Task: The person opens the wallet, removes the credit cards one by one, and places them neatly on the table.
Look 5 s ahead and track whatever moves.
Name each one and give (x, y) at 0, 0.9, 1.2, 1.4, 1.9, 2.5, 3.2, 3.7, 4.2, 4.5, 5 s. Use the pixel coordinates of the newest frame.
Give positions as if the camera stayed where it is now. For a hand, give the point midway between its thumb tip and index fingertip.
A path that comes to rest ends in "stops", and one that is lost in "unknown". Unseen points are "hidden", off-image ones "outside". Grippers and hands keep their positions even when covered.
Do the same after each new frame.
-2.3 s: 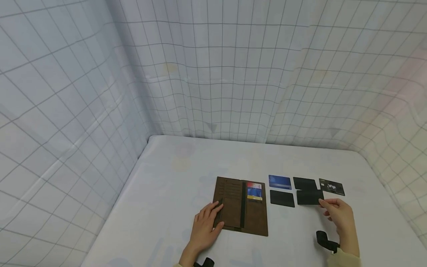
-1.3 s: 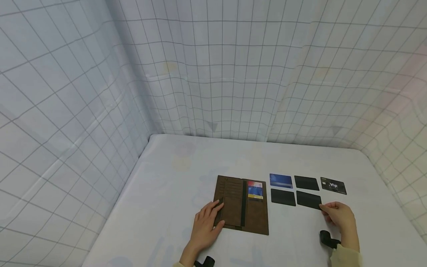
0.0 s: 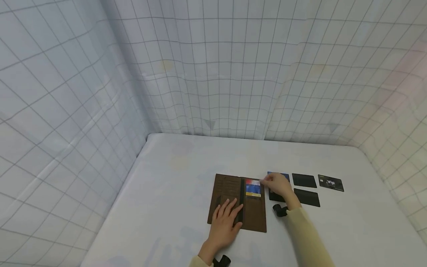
red and white card: (253, 182) (252, 181) (252, 182) (252, 181) (253, 180) (253, 180) (253, 179) (253, 178) (254, 177) (254, 176) (257, 173)
right hand: (256, 183) (250, 182) (250, 182) (251, 181) (251, 179) (250, 177) (250, 176) (250, 175) (251, 173) (252, 171) (256, 166)

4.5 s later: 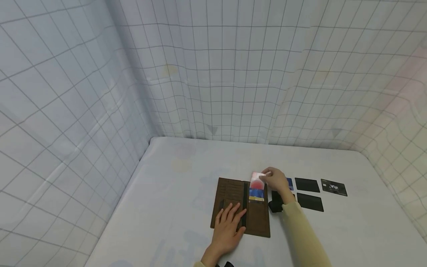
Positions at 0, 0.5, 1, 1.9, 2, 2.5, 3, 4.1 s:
red and white card: (258, 181) (260, 178) (270, 175) (330, 192) (333, 194) (337, 202) stops
right hand: (254, 176) (259, 171) (273, 172) (335, 195) (339, 198) (345, 206) (344, 211) (343, 210)

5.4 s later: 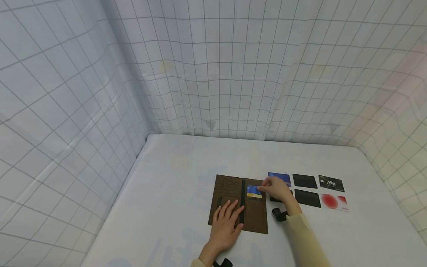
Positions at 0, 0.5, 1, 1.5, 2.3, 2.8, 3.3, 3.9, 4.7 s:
right hand: (253, 188) (252, 187) (253, 187) (253, 187) (250, 185) (251, 182) (250, 182) (254, 176) (258, 175)

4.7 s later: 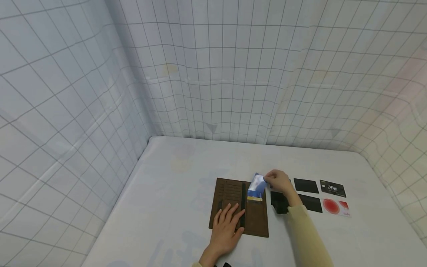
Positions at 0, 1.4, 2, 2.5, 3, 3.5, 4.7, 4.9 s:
blue card with stripe: (258, 184) (268, 184) (280, 193) (284, 212) (285, 215) (284, 216) (278, 210) (278, 210)
right hand: (259, 178) (270, 183) (285, 195) (290, 214) (292, 220) (292, 221) (253, 195) (252, 195)

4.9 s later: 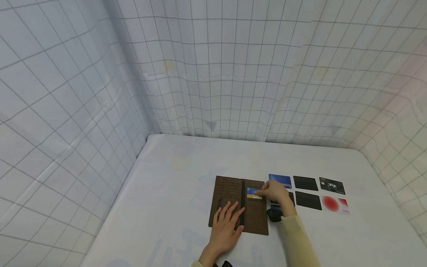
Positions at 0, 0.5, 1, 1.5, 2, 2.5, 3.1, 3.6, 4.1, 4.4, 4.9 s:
blue VIP card: (254, 191) (254, 190) (255, 189) (255, 188) (255, 188) (256, 186) (256, 186) (256, 186) (256, 185) (257, 185) (259, 180)
right hand: (252, 193) (253, 187) (252, 186) (253, 184) (254, 182) (255, 179) (256, 179) (257, 180) (257, 179) (257, 178) (261, 174)

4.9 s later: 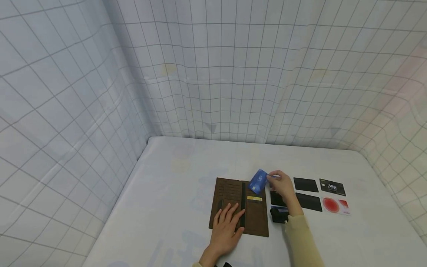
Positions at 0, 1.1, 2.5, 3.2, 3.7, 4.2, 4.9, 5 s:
blue VIP card: (259, 182) (278, 182) (315, 216) (314, 219) stops
right hand: (261, 176) (283, 182) (324, 220) (321, 228) (318, 218) (272, 189) (250, 196) (251, 196)

